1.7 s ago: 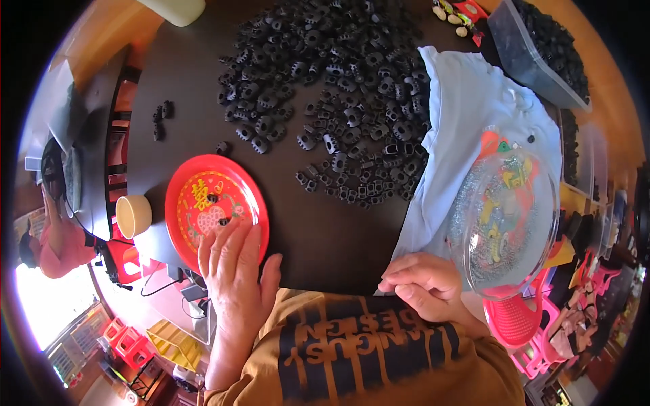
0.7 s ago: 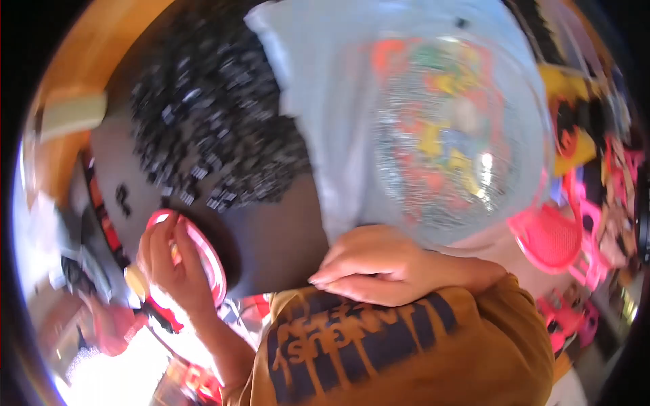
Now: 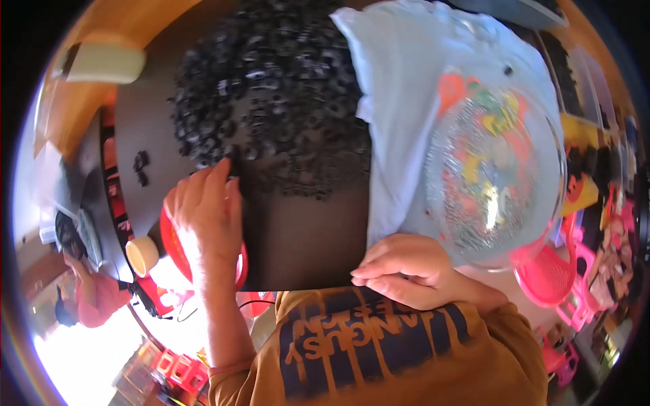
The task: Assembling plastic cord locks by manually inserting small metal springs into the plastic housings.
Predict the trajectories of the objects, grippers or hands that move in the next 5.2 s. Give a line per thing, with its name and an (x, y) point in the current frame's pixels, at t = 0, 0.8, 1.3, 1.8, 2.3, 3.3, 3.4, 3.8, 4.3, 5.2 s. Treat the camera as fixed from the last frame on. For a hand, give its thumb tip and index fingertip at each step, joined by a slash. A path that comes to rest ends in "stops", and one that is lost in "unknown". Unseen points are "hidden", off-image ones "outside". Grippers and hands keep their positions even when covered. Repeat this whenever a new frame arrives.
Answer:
black cord lock housing: hidden (296, 281) hidden hidden hidden (358, 283) (359, 271) (348, 274) (335, 267) (350, 253)
small metal spring: hidden hidden hidden hidden hidden (365, 268) (303, 277) (284, 296) (293, 295) (326, 268)
left hand: (228, 186)/(223, 164) (329, 279)/(357, 258) (462, 187)/(485, 172) (468, 210)/(489, 184) (477, 205)/(483, 193) (364, 280)/(363, 254) (306, 285)/(293, 260) (285, 307)/(273, 291) (290, 306)/(274, 294) (149, 304)/(128, 252)
right hand: (371, 284)/(358, 278) (362, 294)/(349, 277) (360, 311)/(343, 305) (360, 304)/(344, 284) (353, 307)/(337, 292) (371, 294)/(351, 278) (367, 287)/(349, 263) (333, 307)/(306, 282) (323, 295)/(297, 272) (333, 279)/(312, 261)

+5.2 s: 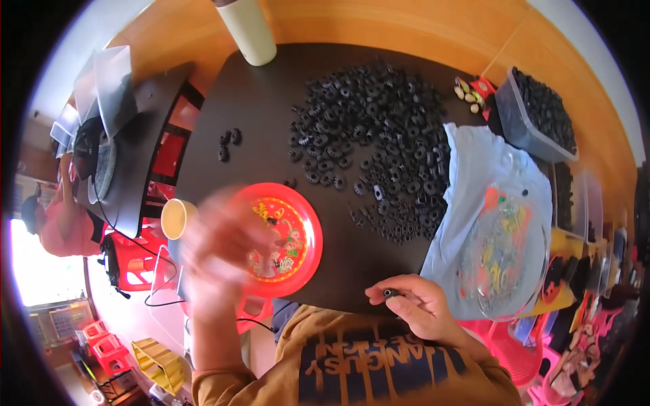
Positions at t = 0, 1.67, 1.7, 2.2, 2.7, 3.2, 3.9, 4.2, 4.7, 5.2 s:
red patterned plate: (271, 240) (271, 240) (271, 240) (271, 240) (271, 240) (271, 240) (271, 240) (271, 240) (292, 259) (313, 260)
black cord lock housing: (391, 293) (401, 279) (401, 279) (395, 285) (396, 287) (397, 288) (330, 220) (244, 155) (239, 157) (239, 157)
small metal spring: (387, 293) (394, 280) (394, 280) (389, 286) hidden hidden hidden hidden hidden hidden
black cord lock plunger: (271, 221) (271, 221) (271, 221) (271, 221) (271, 221) (271, 221) (271, 221) (271, 221) (293, 240) (314, 246)
black cord lock plunger: (280, 242) (280, 242) (280, 242) (280, 242) (280, 242) (280, 242) (280, 242) (280, 242) (303, 261) (322, 268)
left hand: (235, 263)/(250, 202) (362, 282)/(380, 263) (363, 282)/(383, 263) (377, 284)/(383, 269) (370, 288)/(380, 274) (378, 301)/(394, 278) (332, 235)/(324, 204) (243, 165)/(236, 145) (256, 232)/(250, 213) (288, 186)/(284, 173)
right hand: (389, 303)/(378, 285) (398, 296)/(391, 273) (398, 296)/(391, 273) (392, 300)/(385, 280) (389, 299)/(389, 282) (390, 299)/(387, 286) (392, 294)/(382, 268) (395, 296)/(388, 275) (394, 296)/(387, 278) (393, 297)/(386, 280)

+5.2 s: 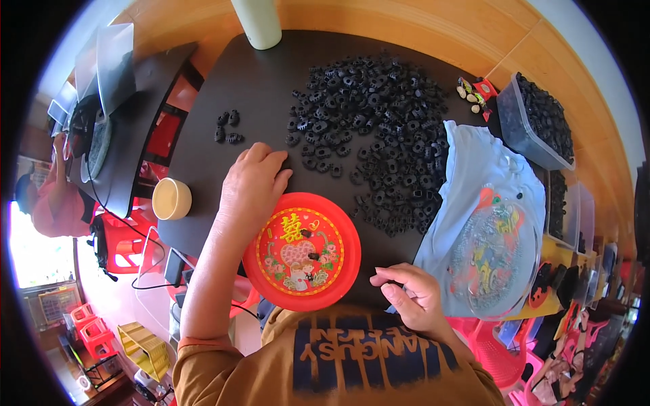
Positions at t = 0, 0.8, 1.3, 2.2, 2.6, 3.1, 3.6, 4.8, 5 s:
black cord lock housing: hidden hidden hidden hidden hidden (464, 311) hidden (369, 274) (368, 272)
small metal spring: hidden hidden hidden (490, 285) (478, 285) (475, 305) (487, 306) (346, 295) (351, 289)
left hand: (284, 171)/(280, 157) (372, 304)/(393, 289) (468, 251)/(483, 239) (477, 283)/(495, 275) (460, 291)/(480, 281) (459, 307)/(487, 293) (481, 307)/(485, 295) (335, 301)/(336, 285) (337, 296)/(340, 281)
right hand: (384, 290)/(378, 272) (385, 301)/(382, 285) (380, 314)/(380, 299) (386, 315)/(381, 302) (393, 321)/(392, 308) (482, 314)/(484, 298) (482, 316)/(495, 307) (379, 291)/(379, 263) (387, 280)/(378, 259)

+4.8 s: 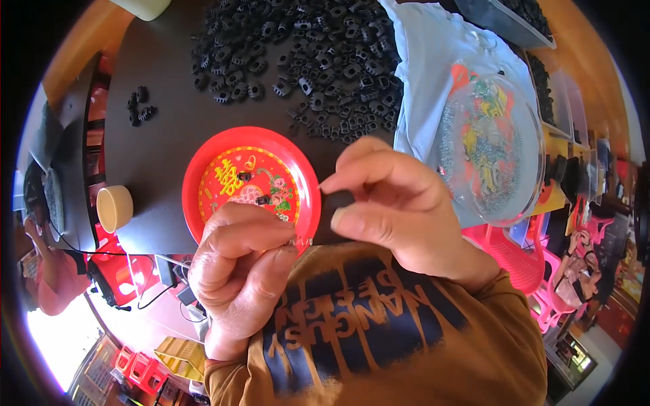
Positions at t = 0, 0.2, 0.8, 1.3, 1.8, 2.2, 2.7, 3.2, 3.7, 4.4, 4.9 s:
red patterned plate: (252, 191) (252, 191) (252, 191) (253, 210) (266, 214) (129, 94) (123, 65) (115, 62) (203, 177) (210, 176) (210, 176)
black cord lock housing: (337, 202) (332, 199) (325, 212) (336, 199) (347, 192) (348, 192) (340, 204) (342, 203) (354, 210) (344, 201) (346, 203)
small metal spring: (301, 242) (307, 231) (321, 213) (330, 200) (341, 193) (342, 193) (334, 207) (336, 206) (348, 212) (338, 202) (341, 204)
black cord lock plunger: (245, 177) (245, 177) (245, 177) (252, 192) (272, 195) (135, 70) (154, 86) (178, 107) (206, 130) (216, 140) (244, 161)
black cord lock plunger: (263, 200) (263, 200) (266, 209) (267, 215) (282, 222) (145, 75) (165, 90) (190, 107) (220, 128) (225, 136) (225, 136)
left hand: (290, 254)/(280, 234) (294, 246)/(285, 226) (296, 227)/(303, 204) (280, 278)/(262, 244) (264, 271)/(267, 250) (127, 148)/(131, 119) (132, 73)/(136, 61) (121, 82)/(124, 62) (214, 229)/(212, 199) (204, 157)/(203, 138) (222, 177)/(220, 154)
right hand: (343, 224)/(328, 184) (347, 206)/(327, 180) (327, 225)/(306, 198) (339, 213)/(325, 197) (347, 205)/(336, 189) (350, 207)/(339, 190) (342, 221)/(331, 201) (343, 222)/(332, 203) (351, 225)/(341, 206) (346, 216)/(334, 196) (351, 220)/(334, 198)

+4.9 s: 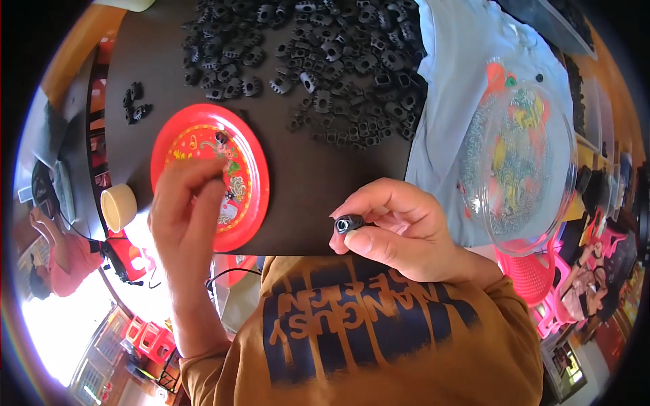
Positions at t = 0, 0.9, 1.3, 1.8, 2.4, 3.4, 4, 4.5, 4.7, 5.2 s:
red patterned plate: (209, 178) (209, 178) (209, 178) (209, 178) (209, 178) (209, 178) (209, 178) (209, 178) (215, 174) (95, 97)
black cord lock housing: (348, 223) (340, 239) (339, 231) (349, 249) (335, 232) (146, 98) (153, 112) stops
black cord lock plunger: (239, 167) (328, 235) (329, 226) (340, 246) hidden hidden hidden hidden hidden hidden
black cord lock plunger: (221, 138) (221, 138) (221, 138) (221, 138) (221, 138) (221, 138) (237, 139) hidden hidden hidden
left hand: (218, 185)/(215, 161) (316, 244)/(317, 229) (318, 236)/(318, 222) (324, 252)/(329, 230) (316, 246)/(318, 226) (143, 113)/(138, 91) (236, 150)/(225, 141) (215, 243)/(200, 226) (255, 242)/(236, 224) (112, 152)/(105, 148)
right hand: (352, 244)/(335, 218) (343, 253)/(342, 232) (346, 249)/(339, 226) (360, 261)/(344, 234) (346, 246)/(334, 226) (359, 209)/(341, 189) (358, 215)/(343, 198) (360, 214)/(344, 197) (358, 214)/(342, 199) (350, 218)/(333, 203)

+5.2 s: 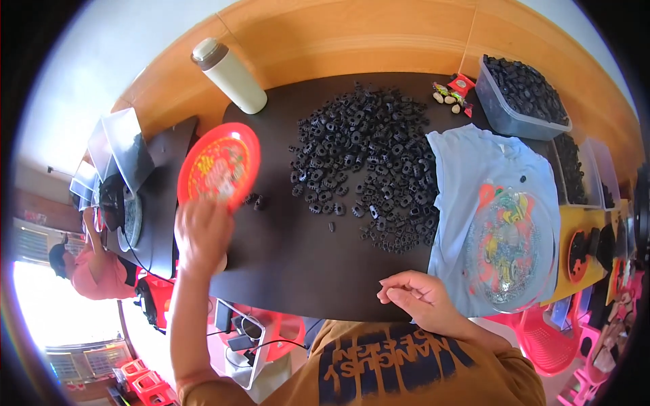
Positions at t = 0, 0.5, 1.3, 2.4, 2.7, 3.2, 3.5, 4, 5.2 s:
red patterned plate: (218, 171) (228, 140) (231, 146) stops
black cord lock housing: hidden hidden hidden hidden (389, 291) (405, 299) (402, 303) (398, 311) (400, 313)
left hand: (223, 218)/(222, 212) (243, 157)/(233, 151) (309, 203)/(308, 190) (345, 273)/(349, 259) (378, 297)/(386, 278) (375, 282)/(382, 262) (464, 263)/(467, 257) (497, 234)/(501, 228) (517, 270)/(515, 259)
right hand: (392, 295)/(381, 286) (389, 300)/(379, 289) (390, 307)/(381, 299) (393, 303)/(382, 288) (399, 302)/(387, 276) (404, 310)/(398, 297) (399, 319)/(393, 310) (402, 322)/(394, 314) (402, 321)/(396, 303)

